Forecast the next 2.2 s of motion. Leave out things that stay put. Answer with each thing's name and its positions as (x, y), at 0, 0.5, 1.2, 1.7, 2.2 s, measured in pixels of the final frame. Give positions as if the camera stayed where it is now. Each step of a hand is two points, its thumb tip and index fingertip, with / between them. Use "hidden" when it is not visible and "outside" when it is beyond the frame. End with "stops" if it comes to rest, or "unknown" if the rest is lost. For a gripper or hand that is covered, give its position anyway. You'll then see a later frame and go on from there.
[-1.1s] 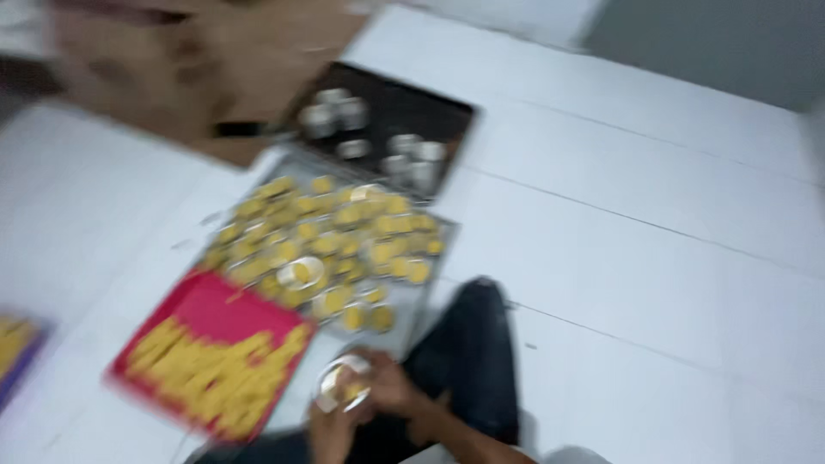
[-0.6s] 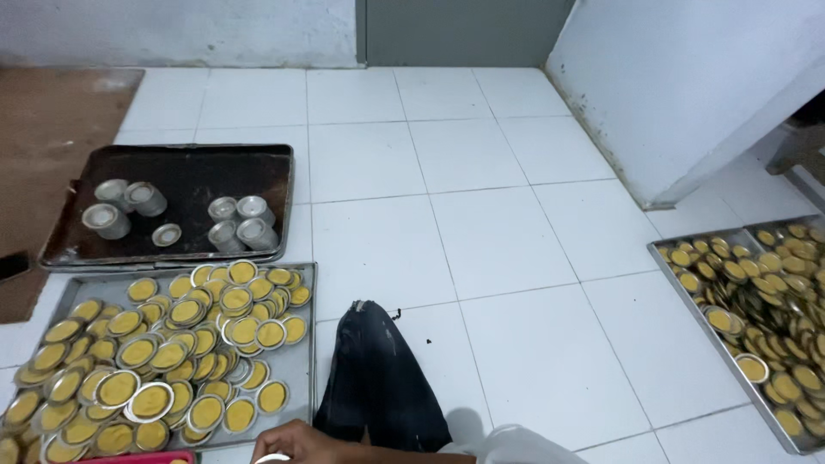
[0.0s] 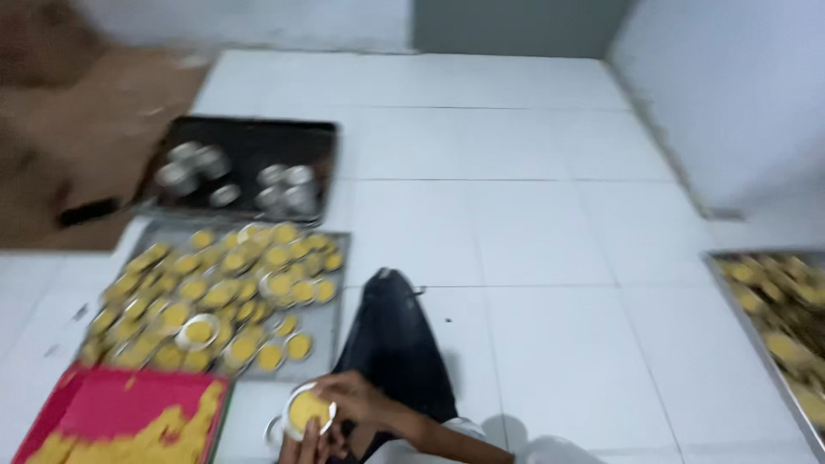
empty round metal mold: (276, 432) (276, 432) (270, 449) (263, 451) (258, 445)
left hand: (319, 439)/(323, 429) (354, 443)/(364, 406) outside outside outside
right hand: (313, 402)/(311, 416) (303, 429)/(298, 407) (303, 424)/(287, 418) (304, 427)/(288, 426) (283, 417)/(277, 417)

